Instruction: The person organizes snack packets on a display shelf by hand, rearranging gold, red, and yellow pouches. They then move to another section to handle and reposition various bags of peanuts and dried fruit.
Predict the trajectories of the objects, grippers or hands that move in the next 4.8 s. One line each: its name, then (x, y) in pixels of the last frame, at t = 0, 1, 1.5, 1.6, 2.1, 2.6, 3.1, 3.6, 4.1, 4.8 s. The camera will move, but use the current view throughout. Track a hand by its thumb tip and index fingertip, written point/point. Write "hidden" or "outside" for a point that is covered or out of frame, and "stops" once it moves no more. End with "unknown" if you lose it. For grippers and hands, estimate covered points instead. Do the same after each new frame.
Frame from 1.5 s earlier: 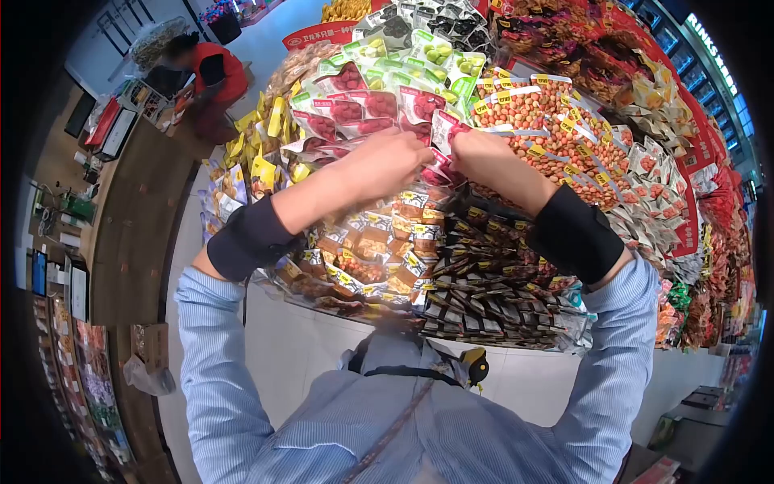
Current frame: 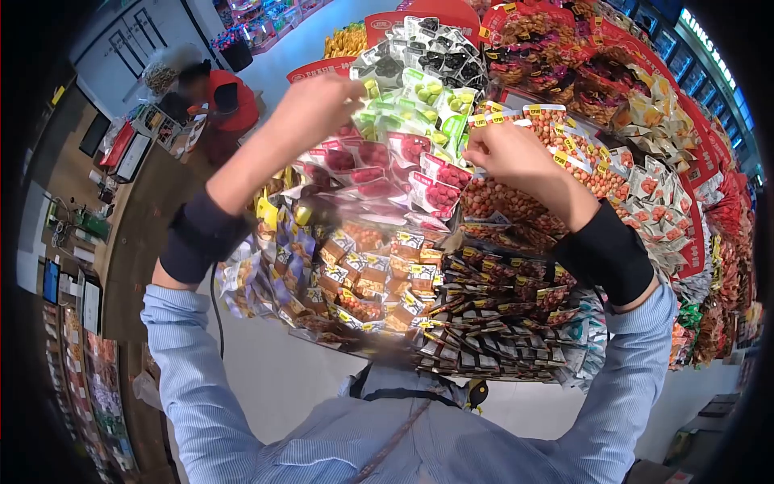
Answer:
left hand: (355, 104)/(357, 93) (400, 64)/(402, 59) (397, 66)/(399, 62) (397, 70)/(397, 70) (440, 65)/(447, 60) (437, 78)/(449, 71) (449, 90)/(457, 87) (378, 66)/(377, 56) (401, 76)/(403, 75) (386, 81)/(386, 74)
right hand: (468, 155)/(480, 154) (489, 98)/(497, 101) (493, 97)/(499, 101) (493, 96)/(499, 101) (503, 108)/(511, 112) (520, 104)/(527, 110) (510, 101)/(518, 105) (518, 107)/(525, 114) (500, 103)/(507, 107) (494, 106)/(500, 109)

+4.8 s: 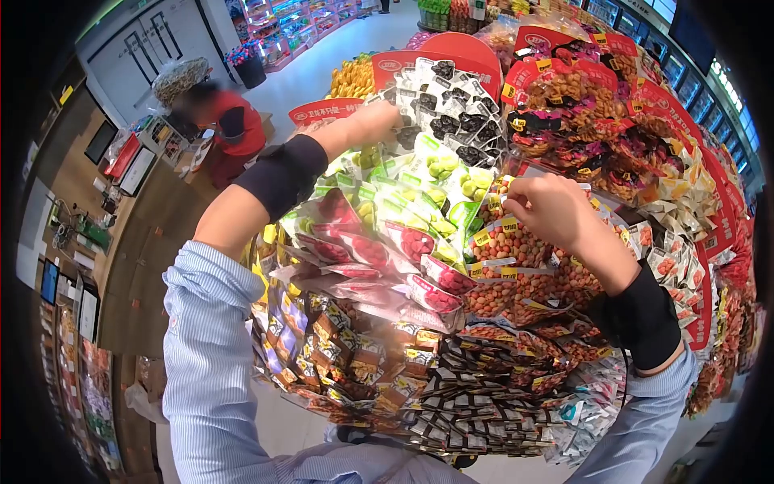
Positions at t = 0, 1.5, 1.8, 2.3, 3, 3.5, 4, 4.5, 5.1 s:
green and white plum pouch: hidden hidden hidden hidden hidden (362, 156) (368, 156) (374, 152) (347, 118)
left hand: (390, 142)/(391, 132) (357, 180)/(364, 171) (360, 179)/(362, 172) (366, 174)/(365, 169) (365, 175)/(377, 170) (336, 168)/(341, 148) (343, 163)/(344, 161) (360, 147)/(365, 142) (323, 100)/(324, 95)
right hand: (513, 202)/(520, 204) (400, 145)/(400, 144) (389, 155)/(386, 154) (408, 141)/(407, 139) (424, 153)/(421, 137) (441, 155)/(445, 146) (444, 153)/(444, 149) (433, 135)/(438, 134) (438, 128)/(442, 129)

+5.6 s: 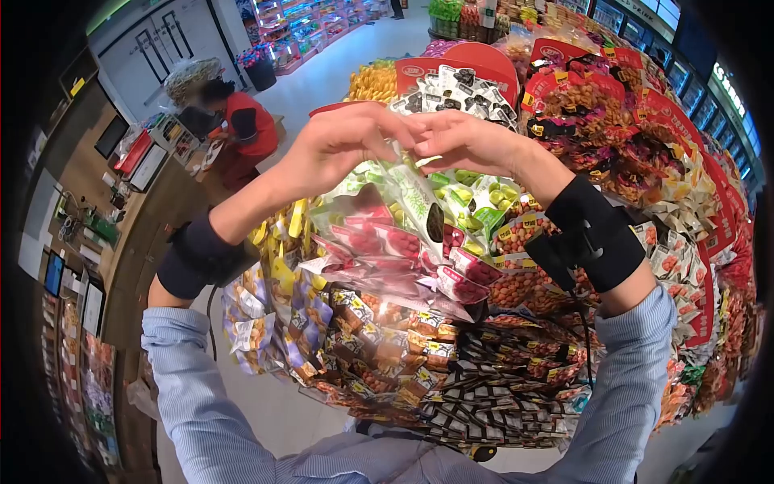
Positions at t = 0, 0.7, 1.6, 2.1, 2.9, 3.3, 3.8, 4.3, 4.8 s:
green and white plum pouch: (417, 200) (402, 102) (384, 137) (383, 146) (379, 150) (377, 157) (383, 149) (384, 159) hidden
left hand: (381, 153)/(387, 159) (365, 151)/(364, 144) (379, 164)/(371, 164) (379, 166)/(368, 167) (373, 169)/(363, 165) (370, 169)/(360, 161) (373, 165)/(364, 161) (328, 156)/(323, 137) (370, 383)/(355, 357)
right hand: (412, 144)/(389, 135) (414, 88)/(425, 90) (388, 132)/(391, 121) (393, 149)/(377, 133) (398, 146)/(379, 137) (397, 154)/(387, 151) (405, 147)/(395, 137) (453, 190)/(442, 169) (514, 394)/(523, 368)

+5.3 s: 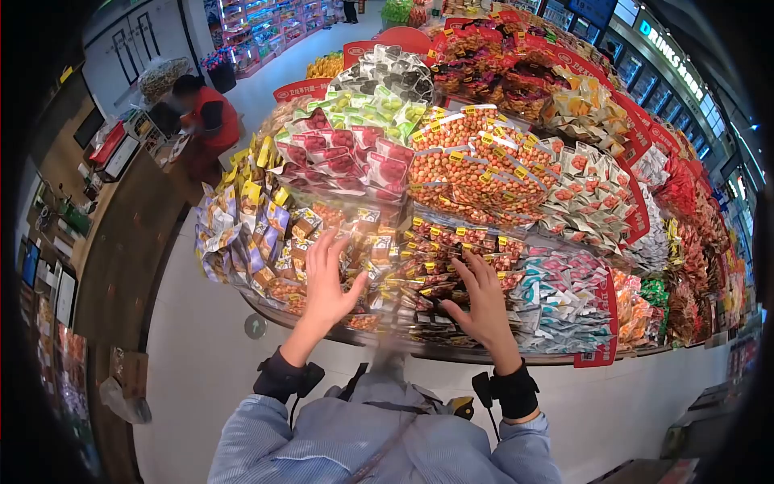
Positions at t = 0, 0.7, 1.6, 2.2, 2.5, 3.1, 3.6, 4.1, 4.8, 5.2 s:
purple and white snack packet: hidden hidden hidden hidden (204, 253) (195, 223) (201, 227) (197, 231) (201, 236) (201, 236)
left hand: (361, 274)/(343, 239) (356, 332)/(329, 296) (553, 399)/(562, 374) (368, 385)/(353, 364) (227, 277)/(216, 265) (199, 231)/(193, 234) (217, 242)/(211, 245) (201, 246)/(196, 249) (224, 260)/(219, 255) (228, 254)/(221, 252)
right hand: (444, 302)/(456, 261) (440, 368)/(467, 335) (586, 426)/(603, 405) (465, 402)/(477, 374) (402, 378)/(408, 349) (385, 352)/(388, 326) unknown

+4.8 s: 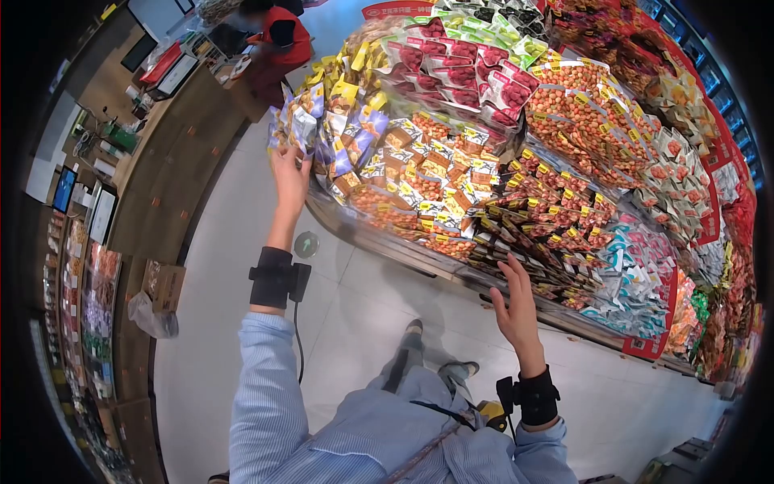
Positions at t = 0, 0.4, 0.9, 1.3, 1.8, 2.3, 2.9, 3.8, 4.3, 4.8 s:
left hand: (303, 159)/(298, 153) (310, 153)/(302, 150) (312, 151)/(304, 153) (315, 150)/(299, 154) (477, 183)/(437, 150) (620, 326)/(630, 301) (677, 384)/(692, 361) (702, 373)/(711, 355) (707, 392)/(714, 379) (714, 391)/(720, 380)
right hand: (493, 290)/(503, 264) (492, 290)/(501, 264) (495, 289)/(506, 262) (531, 300)/(545, 275) (593, 338)/(608, 318) (634, 392)/(647, 380) (648, 426)/(658, 420) (682, 422)/(685, 420) (688, 431)/(691, 428) (698, 421)/(699, 417)

